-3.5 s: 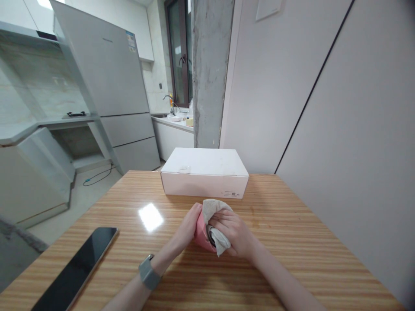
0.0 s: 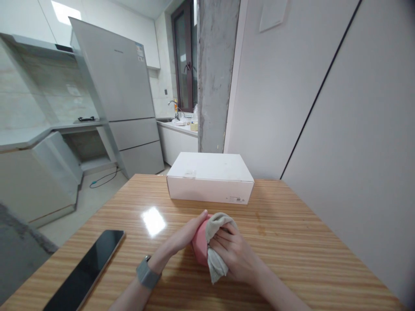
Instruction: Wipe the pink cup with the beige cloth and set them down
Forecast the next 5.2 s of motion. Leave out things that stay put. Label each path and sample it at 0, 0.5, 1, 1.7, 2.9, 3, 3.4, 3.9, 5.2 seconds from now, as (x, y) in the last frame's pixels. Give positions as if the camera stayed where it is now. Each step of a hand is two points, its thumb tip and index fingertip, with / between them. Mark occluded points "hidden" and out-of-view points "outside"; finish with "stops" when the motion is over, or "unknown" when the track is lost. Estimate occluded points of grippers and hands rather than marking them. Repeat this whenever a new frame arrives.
pink faceted cup: (202, 243) (203, 242) (215, 218) (209, 239) (217, 230) (216, 229) (211, 237) (214, 234) (209, 241)
beige cloth: (217, 242) (218, 241) (229, 224) (225, 241) (231, 233) (231, 235) (225, 240) (230, 247) (228, 252)
left hand: (212, 210)/(225, 221) (210, 211)/(221, 219) (213, 216)/(223, 213) (213, 216)/(221, 216) (213, 215)/(224, 220) (212, 212)/(228, 223) (215, 214)/(224, 217) unknown
right hand: (212, 257)/(205, 248) (212, 257)/(205, 245) (224, 239)/(215, 228) (219, 255)/(214, 251) (227, 250)/(221, 244) (226, 252)/(219, 245) (222, 256)/(214, 249) (227, 259)/(220, 256) (226, 260)/(220, 260)

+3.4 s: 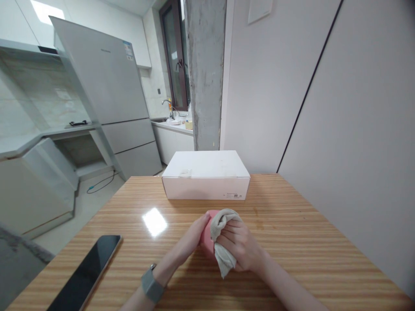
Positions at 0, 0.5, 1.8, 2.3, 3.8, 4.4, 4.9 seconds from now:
beige cloth: (222, 238) (228, 244) (225, 249) (228, 235) (226, 250) (231, 246) (227, 249)
right hand: (220, 253)/(212, 247) (224, 257)/(218, 254) (223, 258)/(218, 258) (225, 256)/(217, 247) (224, 265)/(217, 260) (226, 258)/(222, 257) (224, 265)/(219, 258)

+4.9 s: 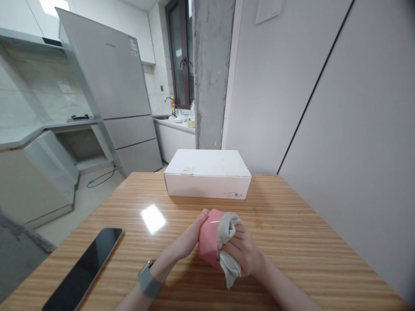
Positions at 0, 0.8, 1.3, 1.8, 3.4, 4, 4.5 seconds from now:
pink faceted cup: (210, 237) (212, 232) (222, 222) (214, 229) (210, 236) (207, 215) (209, 227)
beige cloth: (228, 244) (227, 239) (238, 230) (227, 237) (224, 244) (234, 200) (232, 217)
left hand: (208, 210)/(218, 217) (210, 209)/(220, 220) (216, 218)/(224, 207) unknown
right hand: (224, 259)/(219, 254) (224, 256)/(216, 249) (233, 244)/(225, 235) (223, 249)/(219, 246) (222, 253)/(215, 251) (239, 212)/(232, 198) (226, 221)/(217, 207)

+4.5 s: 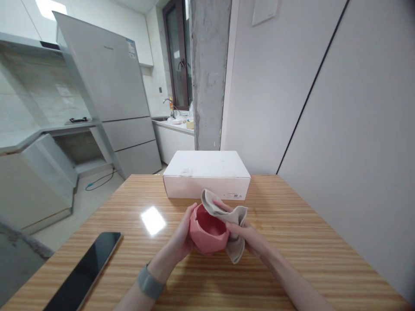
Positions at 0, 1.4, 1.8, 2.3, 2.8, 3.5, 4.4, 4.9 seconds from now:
pink faceted cup: (209, 230) (215, 228) (220, 230) (217, 222) (221, 228) (220, 222) (224, 230) (219, 220)
beige cloth: (231, 219) (228, 213) (231, 211) (229, 207) (236, 206) (235, 204) (228, 204) (228, 204)
left hand: (199, 205)/(213, 214) (203, 205)/(214, 206) (205, 208)/(219, 212) (207, 207)/(216, 203) (205, 209)/(221, 214) (204, 208)/(215, 214) (208, 211)/(217, 219) (210, 214)/(212, 211)
right hand: (225, 223)/(217, 209) (225, 212)/(223, 208) (230, 210)/(227, 207) (229, 211)/(226, 205) (238, 201)/(229, 200) (238, 204)/(234, 203) (238, 204)/(232, 206) (234, 210)/(229, 204)

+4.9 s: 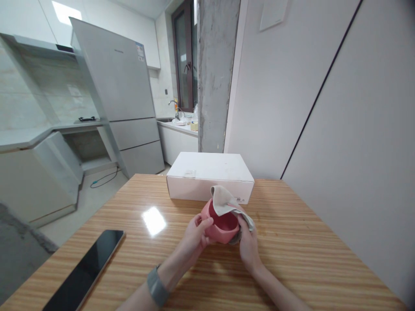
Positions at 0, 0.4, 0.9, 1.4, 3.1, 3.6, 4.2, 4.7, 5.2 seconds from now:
pink faceted cup: (221, 224) (225, 237) (225, 225) (219, 225) (215, 223) (223, 233) (213, 221) (215, 217) (218, 209)
left hand: (212, 217)/(214, 214) (209, 213)/(219, 223) (213, 215)/(221, 215) (209, 212)/(218, 211) (204, 207)/(213, 202) (211, 215)/(218, 218) (221, 232)/(206, 203) (209, 215)/(211, 209) (199, 208)/(202, 207)

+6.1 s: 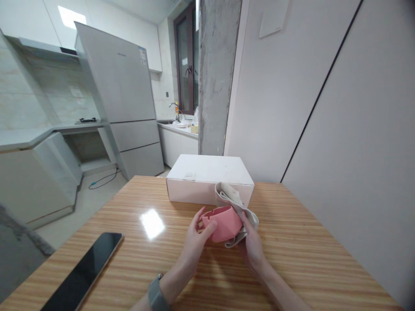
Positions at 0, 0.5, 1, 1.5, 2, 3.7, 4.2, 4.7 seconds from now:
pink faceted cup: (222, 224) (210, 225) (219, 222) (211, 225) (221, 226) (223, 223) (225, 235) (226, 247)
beige cloth: (239, 210) (224, 219) (237, 214) (225, 219) hidden (242, 213) (224, 220) (232, 222)
left hand: (213, 220)/(207, 208) (208, 215)/(203, 209) (212, 220)/(202, 205) (212, 218)/(199, 205) (215, 225)/(207, 207) (218, 228)/(209, 207) unknown
right hand: (241, 211)/(229, 207) (227, 228)/(225, 220) (241, 215)/(237, 212) (228, 232)/(222, 214) unknown

